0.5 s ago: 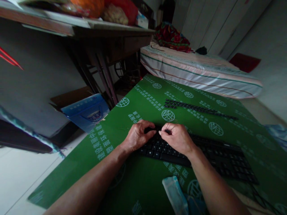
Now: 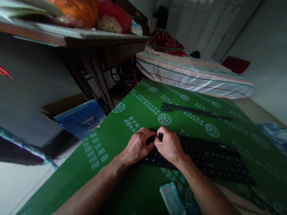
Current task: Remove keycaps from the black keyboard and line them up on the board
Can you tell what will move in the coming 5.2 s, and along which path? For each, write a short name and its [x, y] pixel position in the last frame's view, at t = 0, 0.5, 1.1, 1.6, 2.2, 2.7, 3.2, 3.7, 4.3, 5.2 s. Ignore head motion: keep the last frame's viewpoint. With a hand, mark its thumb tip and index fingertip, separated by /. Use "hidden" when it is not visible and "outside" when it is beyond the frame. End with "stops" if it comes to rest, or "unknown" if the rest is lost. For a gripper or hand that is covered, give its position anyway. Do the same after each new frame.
wire keycap puller with dark handle: [161, 137] [163, 135] [165, 135] [170, 131] [171, 133] [170, 133] [169, 135] [171, 130] [170, 133] [162, 139]
left hand: [153, 142]/[158, 138] [154, 142]/[159, 139] [158, 142]/[160, 143] [158, 138]/[159, 138] [159, 139]/[161, 140] [159, 138]/[159, 138] [158, 138]/[159, 136] [156, 135]/[154, 129] [156, 134]/[155, 132] [156, 137]/[155, 132]
right hand: [158, 138]/[157, 136] [160, 137]/[159, 135] [161, 137]/[161, 136] [161, 131]/[164, 134] [159, 132]/[161, 139] [159, 134]/[158, 138] [159, 135]/[156, 139] [161, 128]/[155, 123] [160, 133]/[159, 131] [155, 137]/[151, 134]

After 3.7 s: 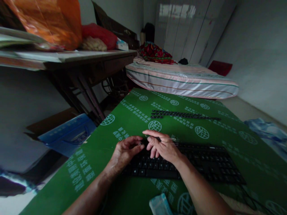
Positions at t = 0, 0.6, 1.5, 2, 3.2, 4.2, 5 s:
wire keycap puller with dark handle: [158, 139] [157, 143] [151, 150] [170, 126] [168, 118] stops
black keycap: [142, 142] [144, 142] [140, 144] [165, 123] [163, 117] stops
left hand: [144, 146]/[143, 139] [144, 145]/[143, 143] [143, 148]/[143, 143] [143, 146]/[143, 142] [143, 147]/[143, 145] stops
right hand: [148, 139]/[142, 133] [146, 143]/[146, 142] [144, 148]/[140, 146] [165, 126]/[163, 123] [165, 119]/[164, 118] stops

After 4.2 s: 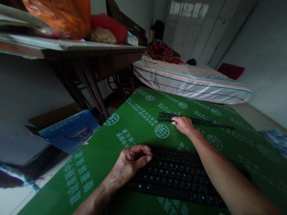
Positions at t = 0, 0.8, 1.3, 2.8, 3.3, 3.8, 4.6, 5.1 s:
wire keycap puller with dark handle: [177, 122] [177, 122] [177, 122] [177, 123] [177, 123] [191, 129] [194, 145] [189, 150]
right hand: [174, 123]/[172, 121] [174, 123]/[172, 120] [173, 123]/[172, 120] [174, 123]/[172, 121] [173, 124]/[172, 121] [183, 127]/[178, 126] [183, 142]/[181, 143] [175, 149]/[176, 156]

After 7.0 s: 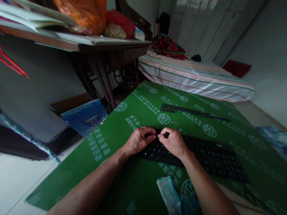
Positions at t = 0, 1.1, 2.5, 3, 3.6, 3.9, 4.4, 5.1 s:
wire keycap puller with dark handle: [166, 135] [167, 136] [172, 133] [172, 134] [172, 134] [172, 134] [174, 132] [178, 130]
left hand: [154, 137]/[156, 136] [161, 140]/[166, 139] [163, 138]/[164, 137] [162, 137]/[162, 138] [160, 138]/[161, 137] [161, 137]/[161, 133] [160, 134]/[161, 132] [160, 133]/[159, 133]
right hand: [160, 135]/[160, 138] [164, 136]/[163, 136] [163, 132]/[166, 135] [163, 135]/[163, 137] [164, 134]/[163, 138] [163, 132]/[160, 135] [166, 129]/[158, 126] [171, 126]/[168, 132]

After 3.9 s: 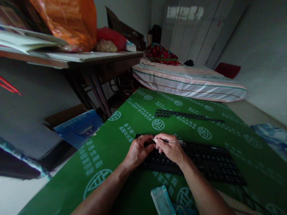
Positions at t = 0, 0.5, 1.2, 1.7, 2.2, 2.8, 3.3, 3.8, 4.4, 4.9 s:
wire keycap puller with dark handle: [165, 141] [166, 139] [169, 137] [162, 144] [160, 146] [159, 146] [158, 145] [175, 120] [173, 117] [173, 117]
black keycap: [148, 143] [150, 140] [151, 139] [152, 138] [149, 139] [149, 139] [150, 140] [172, 118] [169, 116] [168, 117]
right hand: [156, 140]/[153, 143] [158, 137]/[151, 134] [163, 134]/[161, 139] [156, 143]/[154, 143] [154, 144]/[150, 145] [152, 145]/[149, 143] [154, 143]/[150, 143] [173, 122]/[172, 120] [171, 119]/[168, 116] [171, 119]/[168, 115]

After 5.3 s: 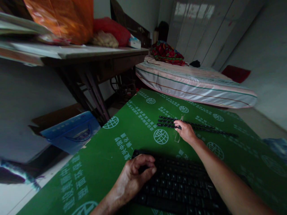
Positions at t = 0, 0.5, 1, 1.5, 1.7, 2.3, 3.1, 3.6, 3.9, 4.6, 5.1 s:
wire keycap puller with dark handle: [179, 127] [179, 127] [179, 127] [180, 127] [180, 127] [180, 127] [180, 128] [188, 126] [203, 149] [174, 169] [169, 166]
left hand: [155, 170]/[155, 163] [155, 170]/[155, 164] [155, 170]/[155, 163] [155, 169]/[155, 163] [156, 170]/[155, 163] [156, 170]/[156, 163] [155, 170]/[155, 164] [156, 169]/[156, 163] [158, 171]/[158, 165] [157, 172]/[160, 170] [156, 172]/[160, 171]
right hand: [176, 129]/[173, 124] [176, 128]/[173, 123] [177, 129]/[173, 123] [176, 129]/[173, 123] [176, 129]/[173, 123] [176, 129]/[173, 124] [177, 129]/[174, 124] [185, 125]/[183, 120] [190, 145]/[187, 145] [161, 171]/[166, 177] [160, 169]/[164, 177]

